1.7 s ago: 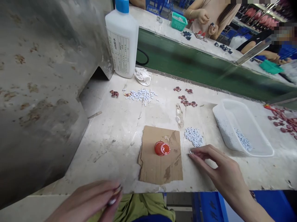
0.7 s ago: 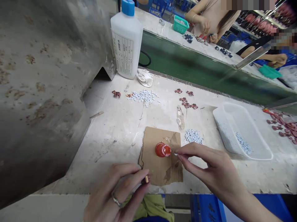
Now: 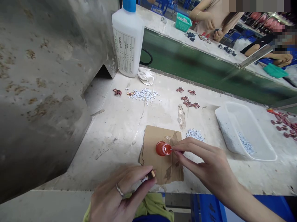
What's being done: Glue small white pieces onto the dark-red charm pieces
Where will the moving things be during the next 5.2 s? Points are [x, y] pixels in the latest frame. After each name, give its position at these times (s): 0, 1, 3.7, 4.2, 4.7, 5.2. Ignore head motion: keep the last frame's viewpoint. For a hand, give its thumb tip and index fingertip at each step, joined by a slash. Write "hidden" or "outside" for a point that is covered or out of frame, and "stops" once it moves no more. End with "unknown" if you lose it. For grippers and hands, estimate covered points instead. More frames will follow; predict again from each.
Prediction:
dark-red charm: [151, 175] [161, 171] [188, 88] stops
dark-red charm: hidden hidden hidden [141, 171] [145, 168] [162, 178]
small white piece: hidden hidden [191, 153] [170, 149] [175, 153] [168, 175]
left hand: [150, 179]/[153, 172] [160, 176]/[166, 173] unknown
right hand: [178, 152]/[175, 155] [187, 187]/[165, 175] [197, 155]/[194, 158] [178, 152]/[174, 153] [183, 157]/[179, 160] [174, 178]/[174, 184]

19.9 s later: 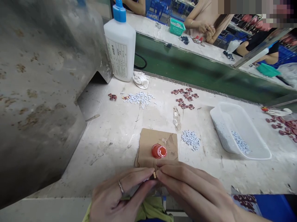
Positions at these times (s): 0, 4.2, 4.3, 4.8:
dark-red charm: [154, 175] [172, 85] stops
small white piece: hidden [168, 153] [168, 161] [161, 177]
left hand: [155, 176]/[152, 163] [150, 185]/[151, 174] [153, 185]/[153, 174] [154, 183]/[157, 177]
right hand: [179, 193]/[157, 177] [174, 156]/[171, 159] [174, 162]/[173, 167] [164, 178]/[164, 183]

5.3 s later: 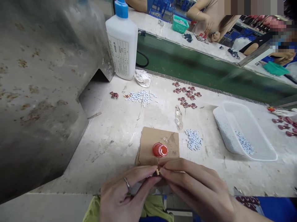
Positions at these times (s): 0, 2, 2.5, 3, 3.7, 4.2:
dark-red charm: [156, 173] [176, 84] stops
dark-red charm: hidden hidden hidden [120, 167] [124, 165] [146, 177]
small white piece: hidden [187, 144] [186, 151] [184, 150] [167, 150] [169, 158]
right hand: [170, 177]/[159, 175] [191, 148]/[188, 148] [194, 156]/[188, 153] [190, 153]/[186, 153] [175, 152]/[168, 154] [174, 160]/[172, 164]

